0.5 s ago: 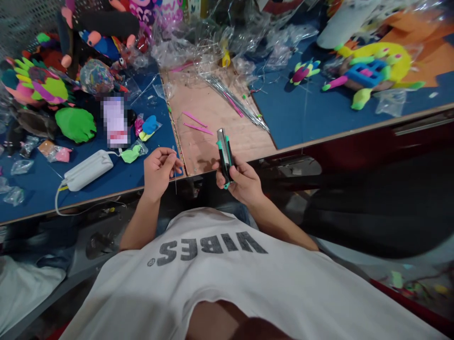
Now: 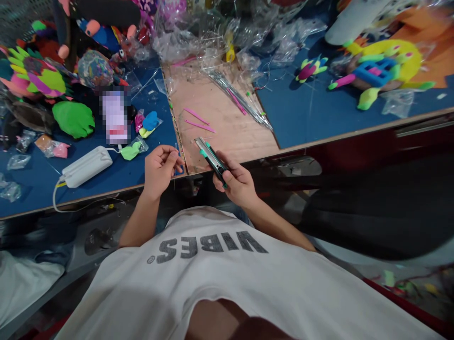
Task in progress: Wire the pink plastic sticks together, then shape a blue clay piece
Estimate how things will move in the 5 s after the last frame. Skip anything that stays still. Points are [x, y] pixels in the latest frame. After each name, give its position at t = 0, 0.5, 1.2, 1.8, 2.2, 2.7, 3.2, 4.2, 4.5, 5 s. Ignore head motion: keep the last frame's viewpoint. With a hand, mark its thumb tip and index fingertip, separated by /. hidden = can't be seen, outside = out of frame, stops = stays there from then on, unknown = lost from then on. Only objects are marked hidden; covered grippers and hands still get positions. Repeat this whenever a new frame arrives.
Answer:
black and green utility knife: [211, 161] [214, 168] [220, 173] [220, 179] [217, 177] [215, 182] [216, 183] [213, 181] [214, 182] [228, 178]
thin metal wire: [175, 168] [182, 162] [185, 168] hidden hidden hidden [196, 168] [195, 167] stops
left hand: [182, 148]/[177, 153] [189, 154]/[185, 159] [184, 164]/[186, 168] [183, 168]/[186, 170] [191, 165]/[188, 170] [191, 166]/[189, 168] [190, 163]/[191, 166] [188, 159]/[191, 162] stops
right hand: [223, 172]/[214, 154] [218, 181]/[216, 168] [226, 181]/[227, 171] [228, 187]/[225, 178] [230, 189]/[221, 172] [226, 195]/[218, 178] [221, 193]/[217, 177] [222, 194]/[217, 177] [222, 195]/[217, 177] [224, 189]/[224, 176]

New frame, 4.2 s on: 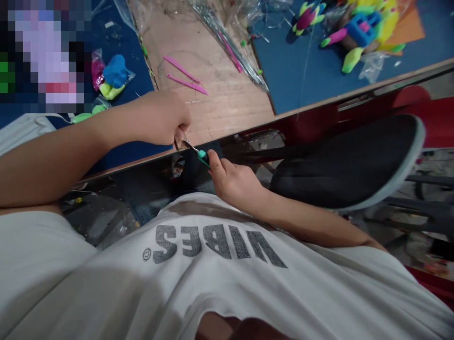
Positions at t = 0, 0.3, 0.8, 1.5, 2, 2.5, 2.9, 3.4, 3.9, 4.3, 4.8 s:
black and green utility knife: [204, 158] [205, 158] [224, 151] [258, 131] [248, 130] [233, 134] [225, 154] [229, 151] [233, 149] [229, 149] [225, 153]
thin metal wire: [182, 142] [182, 140] [184, 137] [216, 138] [214, 141] [206, 130] [199, 110] [199, 128] [200, 137] [204, 140] [207, 142]
left hand: [173, 132]/[176, 137] [173, 132]/[176, 138] [175, 132]/[178, 139] [212, 138]/[207, 146] [207, 142]/[203, 148] [204, 128]/[202, 133] [204, 108]/[197, 111] [203, 127]/[200, 134] [206, 136]/[202, 130] [212, 140]/[203, 150] [206, 158]/[198, 164]
right hand: [214, 171]/[208, 152] [214, 172]/[208, 152] [220, 164]/[217, 150] [218, 137]/[215, 142] [210, 144]/[216, 152] [229, 156]/[223, 130] [225, 169]/[222, 152] [231, 161]/[234, 146] [237, 160]/[238, 145] [224, 157]/[230, 140] [225, 159]/[226, 149]

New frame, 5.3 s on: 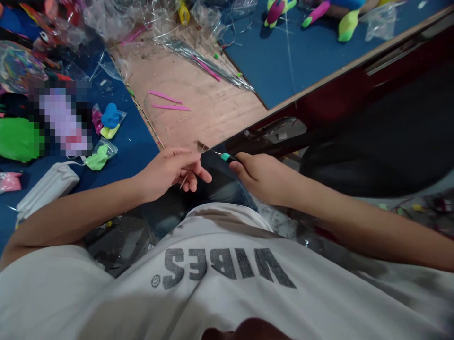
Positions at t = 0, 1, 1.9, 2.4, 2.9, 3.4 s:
thin metal wire: [192, 170] [200, 137] [198, 137] [202, 139] stops
left hand: [207, 157]/[197, 175] [212, 113]/[212, 129] [198, 137]/[211, 122] [203, 141]/[217, 123] [200, 144]/[218, 126] [189, 137]/[217, 118]
right hand: [230, 164]/[238, 174] [224, 162]/[236, 176] [236, 173]/[232, 164] [234, 170]/[243, 171] [221, 172]/[227, 173] [212, 171]/[234, 177]

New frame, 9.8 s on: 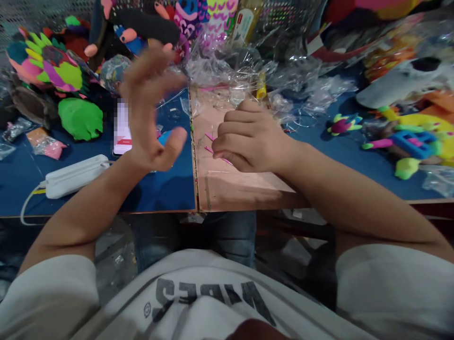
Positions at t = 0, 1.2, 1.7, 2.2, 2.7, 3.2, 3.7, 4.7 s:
right hand: [210, 153]/[213, 155] [216, 136]/[216, 142] [223, 133]/[220, 135] [223, 134]/[222, 143] [214, 140]/[219, 145] [228, 124]/[228, 129] [313, 42]/[310, 32] unknown

